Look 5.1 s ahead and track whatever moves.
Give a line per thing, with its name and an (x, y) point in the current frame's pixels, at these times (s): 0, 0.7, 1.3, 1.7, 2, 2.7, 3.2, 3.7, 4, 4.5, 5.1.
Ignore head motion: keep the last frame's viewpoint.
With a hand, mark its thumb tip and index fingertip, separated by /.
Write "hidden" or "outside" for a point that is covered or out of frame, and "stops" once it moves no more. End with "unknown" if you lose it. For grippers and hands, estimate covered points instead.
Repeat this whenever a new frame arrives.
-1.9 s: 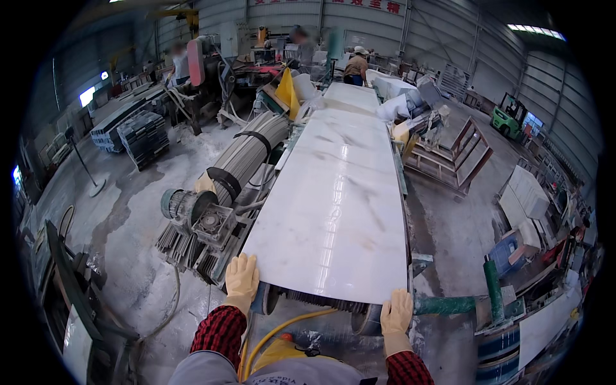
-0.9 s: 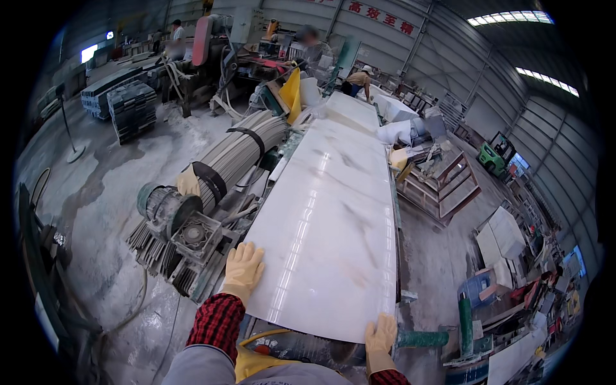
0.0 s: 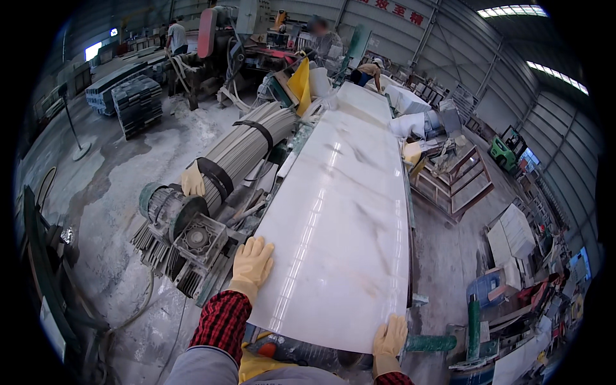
white marble tile with faint tan marks: (329, 299) (328, 302) (327, 303) (327, 304) (326, 305) (325, 308) (324, 309) (324, 310) (324, 310) (320, 311) (315, 313)
left hand: (270, 260)/(272, 247) (270, 262)/(271, 249) (269, 263)/(270, 251) (268, 264)/(270, 252) (267, 265)/(269, 252) (266, 266)/(267, 254) (265, 267)/(266, 255) (264, 268)/(265, 256) (263, 270)/(264, 257) (253, 269)/(255, 256) (262, 263)/(268, 249)
right hand: (382, 327)/(393, 318) (383, 329)/(393, 320) (382, 331)/(393, 321) (382, 333)/(393, 322) (381, 333)/(393, 324) (381, 335)/(392, 325) (381, 336)/(391, 327) (380, 338)/(391, 328) (380, 339)/(390, 329) (375, 351)/(385, 343) (337, 369)/(332, 368)

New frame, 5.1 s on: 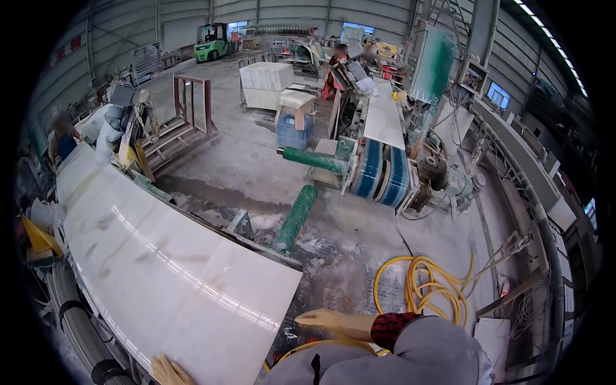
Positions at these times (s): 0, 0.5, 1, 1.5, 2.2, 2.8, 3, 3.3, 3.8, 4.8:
white marble tile with faint tan marks: (229, 325) (226, 322) (236, 307) (308, 205) (387, 193) (382, 166) (383, 158) stops
left hand: (172, 363)/(160, 354) (179, 333)/(168, 325) (173, 338)/(163, 338) (213, 250)/(199, 262) (337, 210)/(330, 218) (346, 184)/(342, 197) (348, 180)/(345, 193) (349, 179)/(347, 191) (349, 178)/(346, 190) (349, 194)/(352, 205)
right hand: (293, 319)/(295, 318) (265, 327)/(273, 339) (265, 342)/(260, 346) (313, 240)/(310, 240) (391, 211)/(391, 206) (400, 207)/(398, 201) (399, 208)/(395, 212) (398, 204)/(396, 214) (397, 204)/(396, 216) (400, 227)/(399, 228)

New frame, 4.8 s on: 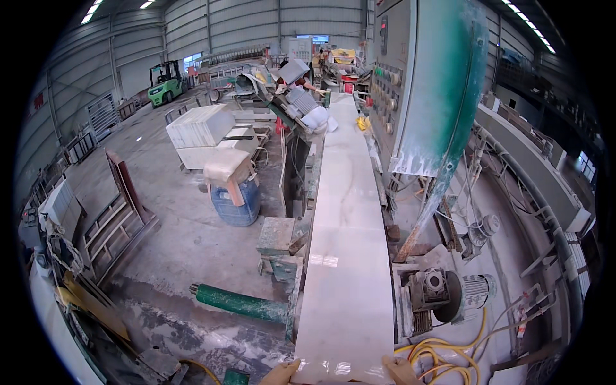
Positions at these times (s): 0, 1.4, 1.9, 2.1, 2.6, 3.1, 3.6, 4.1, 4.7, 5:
white marble tile with faint tan marks: (346, 298) (330, 326) stops
left hand: (298, 358)/(307, 364) (271, 384)/(279, 377) unknown
right hand: (384, 364)/(384, 358) (387, 384)/(389, 380) outside outside outside outside outside outside outside outside

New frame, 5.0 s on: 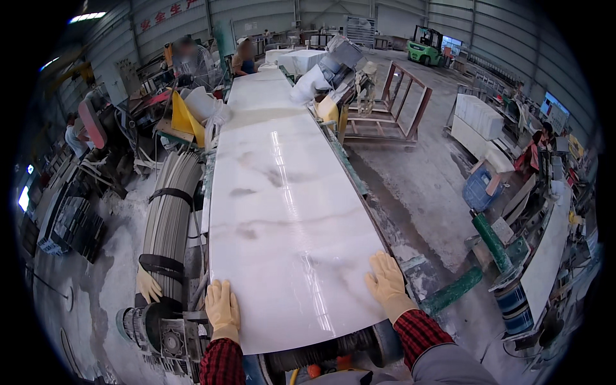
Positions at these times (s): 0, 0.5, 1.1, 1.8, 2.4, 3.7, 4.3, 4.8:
white marble tile with a dark diagonal vein: (298, 292) (299, 292) (298, 291) (299, 293) (299, 295) (300, 299) (301, 300) (305, 280)
left hand: (233, 296)/(226, 282) (231, 295)/(226, 282) (231, 295)/(227, 284) (230, 295)/(227, 284) (229, 295)/(226, 285) (229, 298)/(226, 288) (229, 300)/(226, 291) (238, 304)/(228, 297)
right hand: (367, 275)/(373, 257) (366, 277)/(372, 258) (369, 277)/(373, 263) (374, 276)/(374, 265) (377, 277)/(375, 267) (379, 281)/(377, 272) (380, 284)/(377, 274) (384, 273)/(381, 261)

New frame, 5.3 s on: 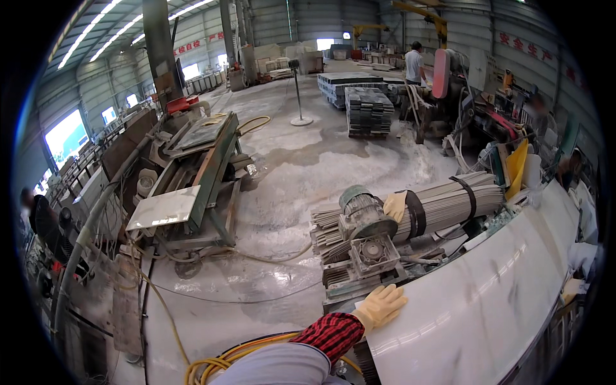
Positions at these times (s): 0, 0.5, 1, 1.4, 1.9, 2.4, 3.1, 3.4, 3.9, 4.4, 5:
white marble tile with a dark diagonal vein: (435, 342) (433, 345) (429, 343) (425, 342) (423, 348) (430, 350) (421, 361) (416, 366) (390, 362) (396, 373) outside
left hand: (396, 311)/(405, 299) (406, 308)/(416, 296) (422, 300)/(432, 288) (421, 299)/(433, 287) (421, 300)/(433, 288) (423, 300)/(433, 288) (386, 317)/(396, 305) (378, 320)/(388, 308) (358, 330)/(369, 316) (392, 356)/(409, 344) (424, 340)/(411, 331)

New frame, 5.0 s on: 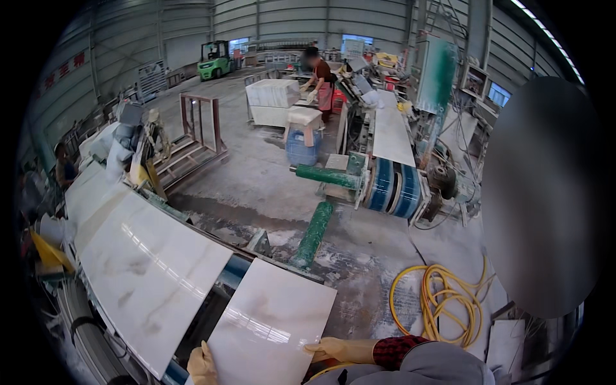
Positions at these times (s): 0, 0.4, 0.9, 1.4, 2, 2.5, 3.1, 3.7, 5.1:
white marble tile with a dark diagonal vein: (268, 329) (261, 339) (292, 279) (370, 212) (384, 218) (389, 203) (389, 198) (389, 194) (393, 202)
left hand: (202, 340)/(204, 353) (204, 342)/(203, 351) (225, 293)/(210, 312) (329, 219)/(322, 235) (361, 219)/(351, 226) (363, 201)/(358, 212) (364, 197)/(357, 209) (365, 195)/(358, 205) (365, 222)/(369, 229)
right hand: (303, 346)/(297, 351) (302, 349)/(299, 354) (331, 294)/(325, 300) (396, 204)/(392, 208) (408, 224)/(406, 221) (412, 228)/(407, 235) (411, 221)/(409, 228) (410, 218)/(407, 225) (391, 235)/(394, 217)

